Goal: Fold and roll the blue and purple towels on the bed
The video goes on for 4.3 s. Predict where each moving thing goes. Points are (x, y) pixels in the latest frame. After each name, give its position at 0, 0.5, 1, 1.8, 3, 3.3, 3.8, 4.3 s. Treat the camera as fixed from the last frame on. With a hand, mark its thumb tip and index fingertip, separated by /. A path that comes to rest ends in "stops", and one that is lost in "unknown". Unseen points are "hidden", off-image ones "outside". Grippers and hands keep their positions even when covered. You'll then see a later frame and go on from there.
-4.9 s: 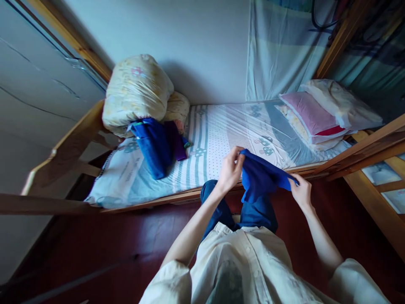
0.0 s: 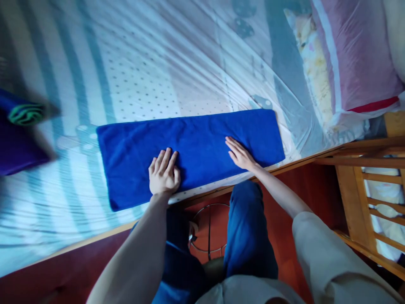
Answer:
left hand: (180, 167)/(177, 151) (179, 167)/(177, 150) (178, 166)/(177, 149) (213, 156)/(215, 141) (162, 139)/(153, 123) (152, 142)/(137, 126) (187, 155)/(181, 141) (189, 155)/(180, 142)
right hand: (229, 152)/(222, 139) (274, 141)/(271, 131) (233, 142)/(235, 127) (215, 155)/(214, 139) (213, 155)/(213, 139) (213, 155)/(213, 139) (213, 155)/(214, 140) (177, 156)/(165, 144)

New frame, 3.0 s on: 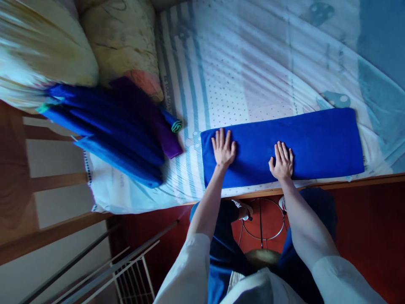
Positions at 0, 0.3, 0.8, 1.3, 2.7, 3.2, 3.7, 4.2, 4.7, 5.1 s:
blue towel: (280, 149) (280, 149) (280, 149) (280, 149) (280, 149) (280, 149) (280, 149) (280, 149) (308, 176) (308, 174)
left hand: (235, 142)/(230, 129) (229, 144)/(221, 132) (251, 156)/(247, 143) (252, 156)/(246, 144) (253, 156)/(248, 142) (253, 156)/(248, 142) (276, 191)/(283, 180) (269, 155)/(273, 147) (273, 124)/(276, 120) (273, 120)/(275, 116)
right hand: (272, 158)/(273, 143) (272, 158)/(273, 143) (272, 158)/(273, 143) (244, 156)/(237, 146) (333, 139)/(339, 124) (330, 147)/(335, 134) (278, 188)/(276, 188) (278, 178)/(278, 180) stops

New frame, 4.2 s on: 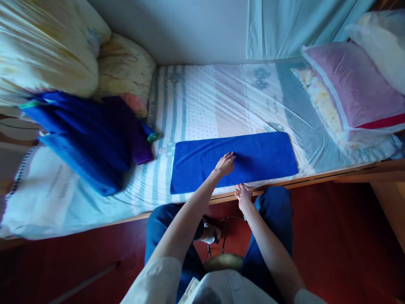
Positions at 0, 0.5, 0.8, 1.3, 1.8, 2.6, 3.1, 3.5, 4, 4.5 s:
blue towel: (234, 160) (234, 160) (234, 160) (237, 160) (240, 150) (193, 187) (193, 228) (198, 165) (207, 141) (219, 157)
left hand: (232, 163)/(236, 157) (235, 140)/(238, 138) (236, 137)/(238, 135) (231, 123)/(235, 123) (166, 67)/(173, 68) unknown
right hand: (239, 181)/(239, 183) (238, 180)/(238, 181) (240, 182)/(239, 182) (249, 184)/(246, 188) (313, 154)/(302, 144) (362, 174)/(346, 129) (285, 192)/(288, 172) (245, 119)/(252, 111) (243, 153)/(245, 151) (244, 181)/(245, 180)

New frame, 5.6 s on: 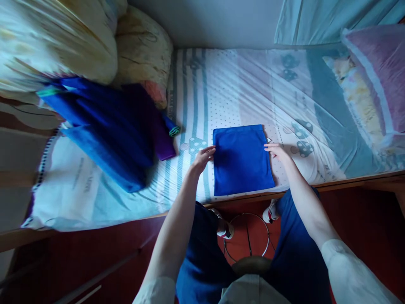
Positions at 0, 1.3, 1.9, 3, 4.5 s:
left hand: (217, 149)/(216, 147) (214, 134)/(214, 131) (220, 134)/(215, 126) (235, 167)/(228, 156) (235, 175)/(229, 164)
right hand: (262, 149)/(262, 146) (261, 132)/(260, 128) (256, 128)/(257, 123) (246, 161)/(247, 148) (249, 169)/(250, 157)

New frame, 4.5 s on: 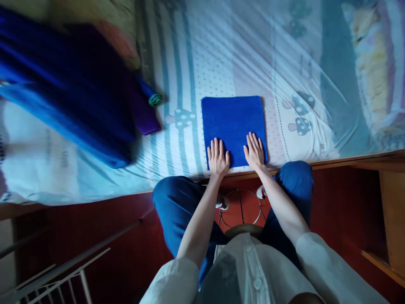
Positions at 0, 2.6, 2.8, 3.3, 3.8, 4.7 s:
blue towel: (234, 131) (237, 138) (237, 136) (236, 133) (236, 142) (235, 141)
left hand: (228, 152)/(222, 140) (209, 166)/(208, 162) (211, 163)/(208, 160) (206, 156)/(205, 156) (206, 163)/(206, 165) (208, 162)/(206, 165)
right hand: (244, 147)/(245, 134) (264, 160)/(264, 157) (264, 156)/(265, 154) (264, 149)/(265, 148) (264, 155)/(264, 155) (263, 154)/(263, 155)

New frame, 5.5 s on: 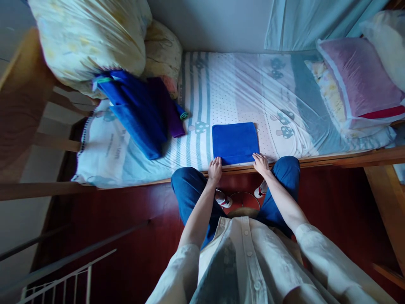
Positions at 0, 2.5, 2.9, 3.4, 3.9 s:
right hand: (254, 162)/(250, 155) (255, 151)/(258, 156) (254, 151)/(258, 156) (254, 154)/(254, 149) (254, 158)/(250, 151)

